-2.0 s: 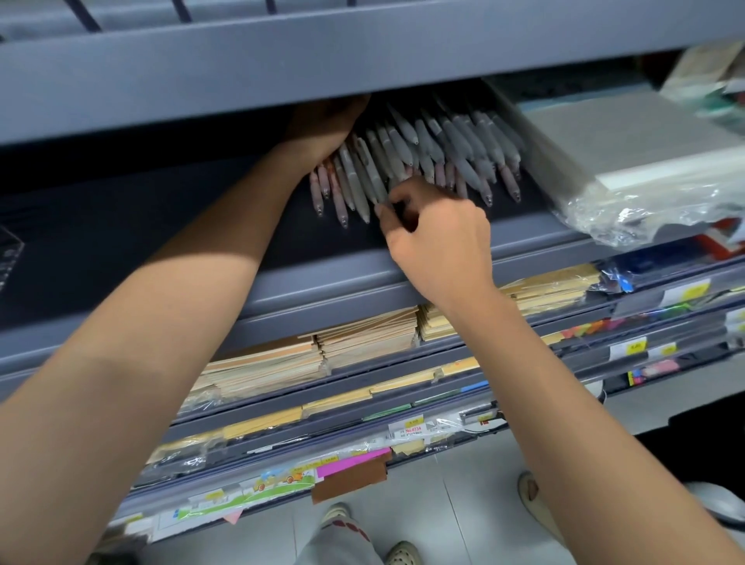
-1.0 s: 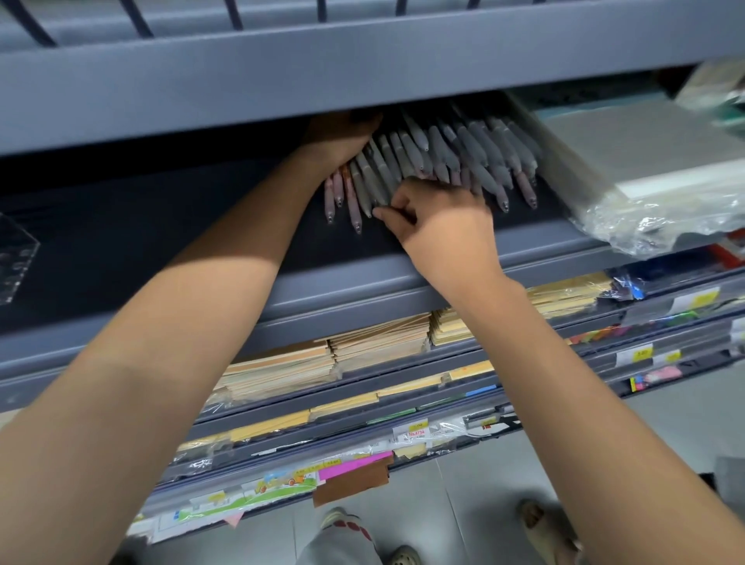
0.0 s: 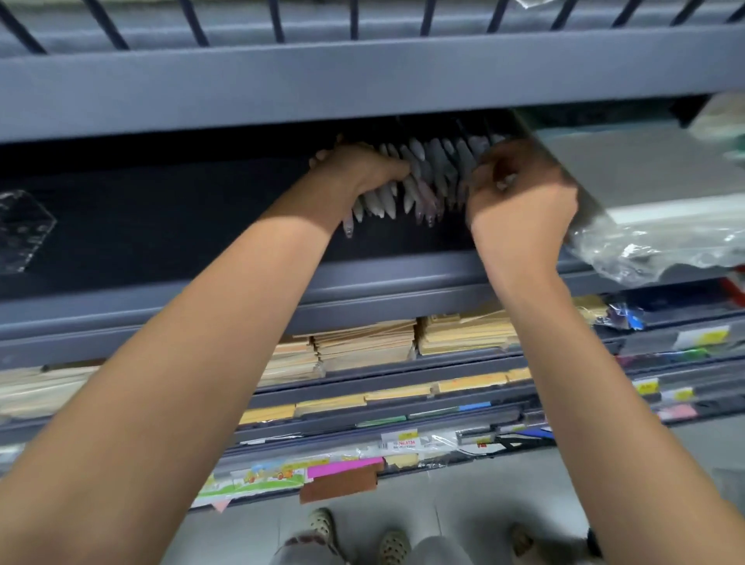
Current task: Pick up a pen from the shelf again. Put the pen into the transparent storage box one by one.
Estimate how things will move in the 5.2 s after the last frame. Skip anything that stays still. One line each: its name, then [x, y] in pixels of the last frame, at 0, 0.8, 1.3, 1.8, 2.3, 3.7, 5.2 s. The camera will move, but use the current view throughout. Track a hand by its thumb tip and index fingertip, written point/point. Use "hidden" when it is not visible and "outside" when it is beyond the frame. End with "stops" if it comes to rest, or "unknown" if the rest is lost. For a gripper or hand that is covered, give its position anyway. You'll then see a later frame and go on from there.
bunch of gray and pink pens: [367, 198] [345, 195] [332, 194] [311, 190] [171, 327] outside outside
gray pen: hidden hidden [488, 164] [516, 173] [393, 262] outside outside
gray pen: hidden hidden hidden hidden [203, 310] outside outside
left hand: [416, 173]/[385, 194] [397, 184]/[355, 208] [345, 192]/[338, 205] [326, 191]/[327, 197] [224, 369]/[227, 333] outside outside
right hand: [494, 164]/[484, 158] [489, 142]/[501, 115] [462, 135]/[480, 145] [508, 171]/[503, 200] [392, 292]/[384, 276] outside outside

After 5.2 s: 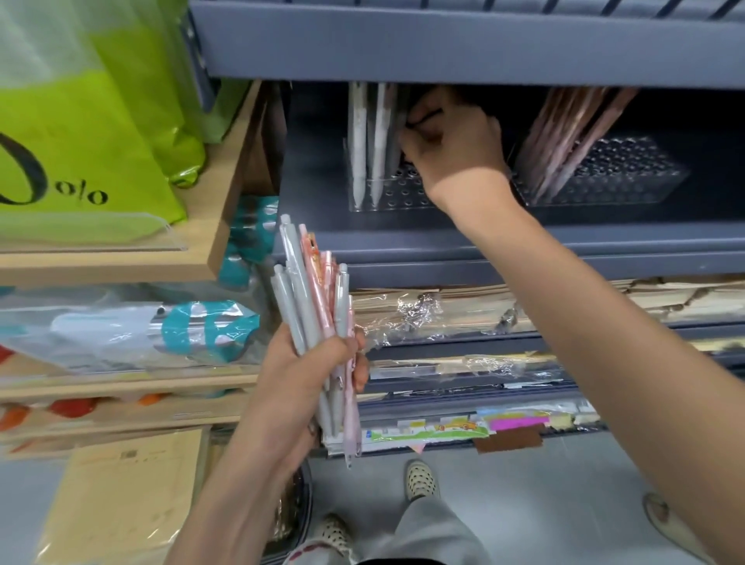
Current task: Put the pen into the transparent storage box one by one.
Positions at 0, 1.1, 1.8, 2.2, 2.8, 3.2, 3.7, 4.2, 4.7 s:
bunch of gray and pink pens: [322, 328] [358, 315] [340, 300] [327, 307] [308, 313] [306, 315] [358, 324] [497, 304] [548, 297]
gray pen: [341, 338] [398, 326] [406, 303] [484, 147] [405, 142] [400, 146] stops
pink pen: hidden hidden hidden hidden hidden hidden [384, 354] [530, 264] [692, 160]
left hand: [358, 344]/[347, 318] [395, 315]/[388, 299] [373, 304]/[360, 293] [366, 311]/[346, 293] [342, 316]/[328, 303] [346, 316]/[332, 305] [399, 345]/[392, 318] [549, 302]/[522, 291] [563, 293]/[592, 278]
right hand: [405, 125]/[408, 121] [415, 263]/[410, 243] [420, 264]/[415, 273] [491, 139]/[510, 125] [400, 124]/[414, 127] [394, 133]/[409, 140] [433, 183]/[427, 193] [540, 220]/[527, 229] [718, 147]/[722, 134]

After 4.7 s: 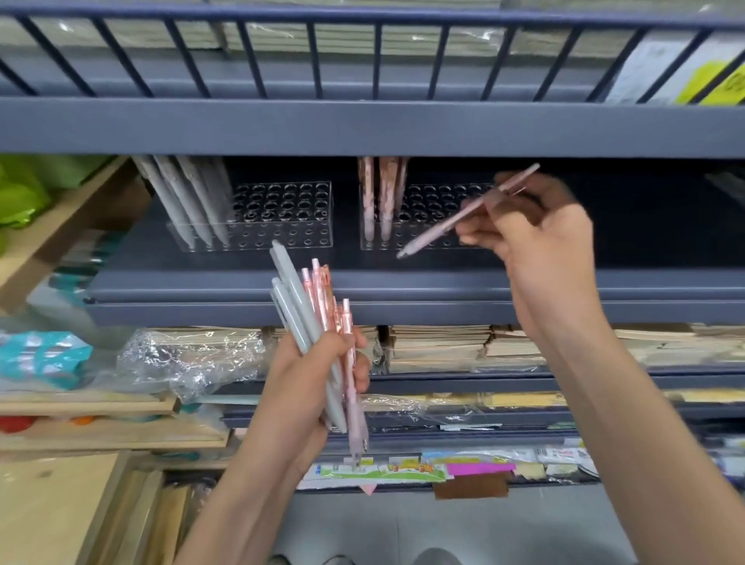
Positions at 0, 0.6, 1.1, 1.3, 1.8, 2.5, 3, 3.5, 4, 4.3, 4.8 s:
bunch of gray and pink pens: [325, 344] [305, 356] [284, 358] [284, 359] [304, 357] [355, 365] [327, 381] [277, 377] [249, 362] [274, 349] [329, 354]
pink pen: [468, 211] [410, 178] [403, 185] [403, 185] [407, 184] [407, 184] [407, 184] hidden hidden hidden hidden
pink pen: hidden hidden [312, 392] [313, 394] [344, 393] [425, 330] [487, 205] [415, 184] [409, 187] stops
pink pen: [352, 379] [338, 389] [337, 393] [337, 394] [335, 398] [388, 409] [365, 416] [316, 412] [295, 401] [320, 390] [392, 338]
left hand: [355, 339]/[363, 326] [333, 349]/[333, 338] [324, 355]/[310, 344] [327, 355]/[313, 348] [357, 364]/[349, 344] [403, 360]/[398, 371] [367, 358]/[371, 365] [308, 355]/[319, 369] [304, 346]/[306, 350] [326, 346]/[334, 347] [379, 351]/[388, 356]
right hand: [492, 199]/[494, 187] [435, 143]/[426, 151] [416, 145]/[417, 147] [413, 148]/[417, 152] [371, 305]/[374, 316] [447, 283]/[440, 278] [505, 205]/[489, 194] [437, 162]/[434, 171] [417, 181]/[419, 165] [371, 267]/[364, 268] [416, 265]/[412, 277]

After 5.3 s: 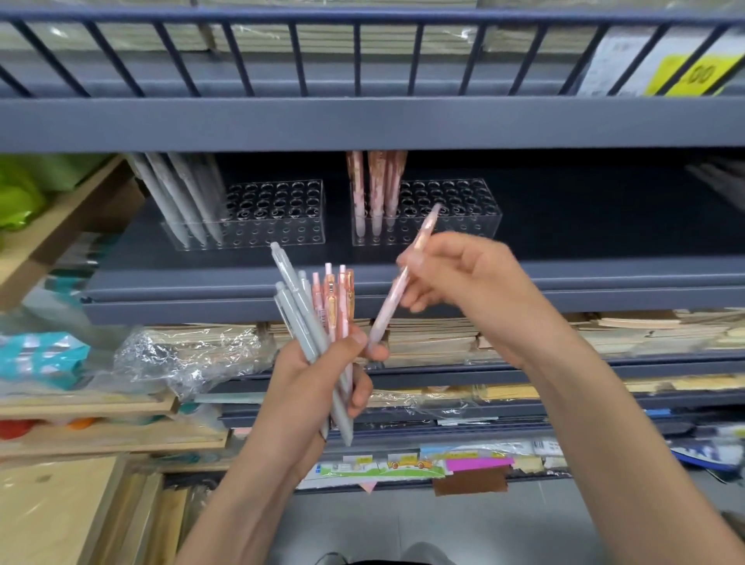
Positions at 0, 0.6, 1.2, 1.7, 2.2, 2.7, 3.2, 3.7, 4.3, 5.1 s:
bunch of gray and pink pens: [325, 340] [285, 349] [267, 352] [298, 347] [307, 344] [300, 353] [287, 359] [301, 357] [316, 360] [389, 359]
pink pen: [403, 280] [405, 188] [399, 192] stops
pink pen: hidden hidden [298, 334] [332, 343] [454, 188] [415, 168] [412, 164] [409, 169] [411, 175] [411, 175]
pink pen: hidden hidden hidden hidden hidden hidden hidden hidden [326, 333] [409, 332]
gray pen: hidden hidden hidden hidden hidden hidden hidden hidden [341, 356] [416, 359]
left hand: [367, 336]/[369, 347] [292, 314]/[313, 336] [295, 341]/[300, 355] [335, 335]/[334, 347] [350, 330]/[339, 349] [308, 320]/[319, 347] [312, 337]/[312, 345] [330, 343]/[334, 351] [336, 340]/[342, 341] [418, 349]/[421, 344]
right hand: [409, 261]/[401, 269] [420, 169]/[411, 166] [404, 183]/[408, 163] [337, 301]/[339, 305] [516, 162]/[507, 156] [450, 145]/[434, 162] [426, 144]/[421, 161] [417, 127]/[404, 153] [430, 157]/[428, 153] [405, 301]/[397, 306]

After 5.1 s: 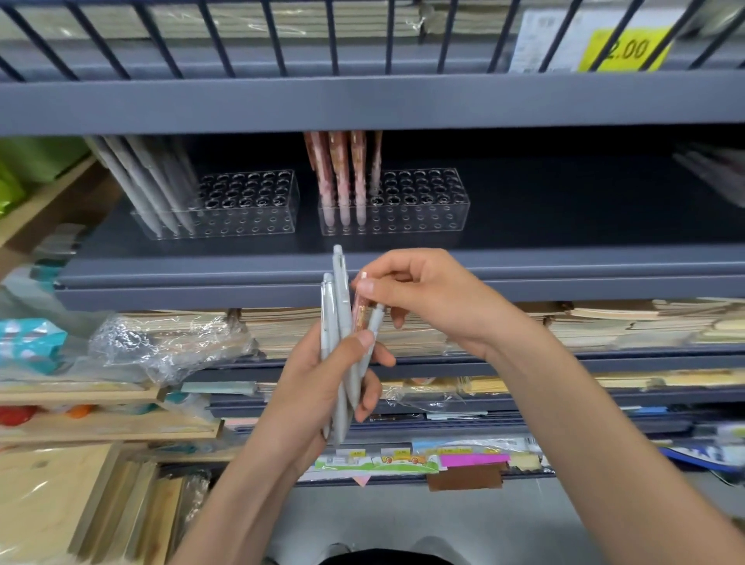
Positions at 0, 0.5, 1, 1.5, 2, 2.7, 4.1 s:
bunch of gray and pink pens: [342, 344] [328, 339] [313, 348] [277, 353] [269, 357] [342, 358] [258, 354]
pink pen: [360, 317] [364, 306] [426, 162] [379, 166] [377, 167] [372, 168] hidden
pink pen: hidden [326, 302] [317, 312] [279, 315] [271, 316] [360, 315] [379, 169]
gray pen: [369, 344] [365, 336] [341, 343] [295, 347] [288, 347] [365, 355] [276, 350]
left hand: [370, 334]/[375, 329] [347, 318]/[350, 328] [334, 322]/[342, 334] [298, 334]/[308, 337] [287, 333]/[298, 334] [362, 347]/[374, 341] [276, 331]/[290, 331]
right hand: [360, 287]/[355, 292] [378, 265]/[371, 269] [486, 160]/[482, 141] [391, 123]/[395, 128] [384, 122]/[386, 133] [361, 288]/[357, 296] [393, 139]/[394, 144]

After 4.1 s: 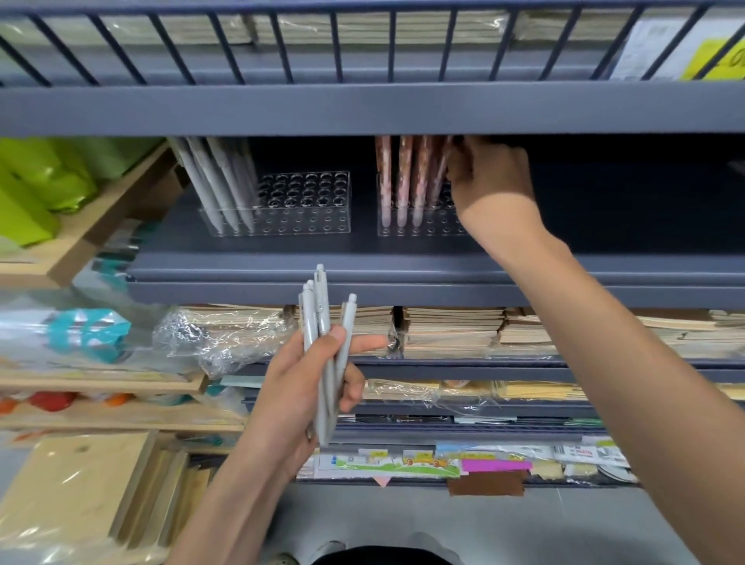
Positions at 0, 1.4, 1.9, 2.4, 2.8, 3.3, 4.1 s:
bunch of gray and pink pens: [325, 350] [159, 356] [142, 349] [124, 346] [135, 342] [154, 344] [144, 346]
gray pen: [343, 347] [198, 317] [282, 163] [264, 162] [243, 161] stops
gray pen: hidden [142, 340] [124, 332] [106, 329] [124, 324] [191, 285] [262, 160]
gray pen: hidden hidden [140, 343] [123, 340] [138, 333] [165, 325] [160, 333]
left hand: [345, 328]/[352, 329] [181, 340]/[194, 348] [161, 329]/[165, 348] [130, 320]/[172, 320] [141, 314]/[172, 326] [175, 321]/[193, 331] [160, 327]/[160, 349]
right hand: [459, 142]/[455, 148] [195, 311]/[205, 302] [300, 181]/[297, 165] [269, 148]/[278, 140] [277, 160]/[264, 165] [237, 245]/[230, 243] [284, 151]/[288, 155]

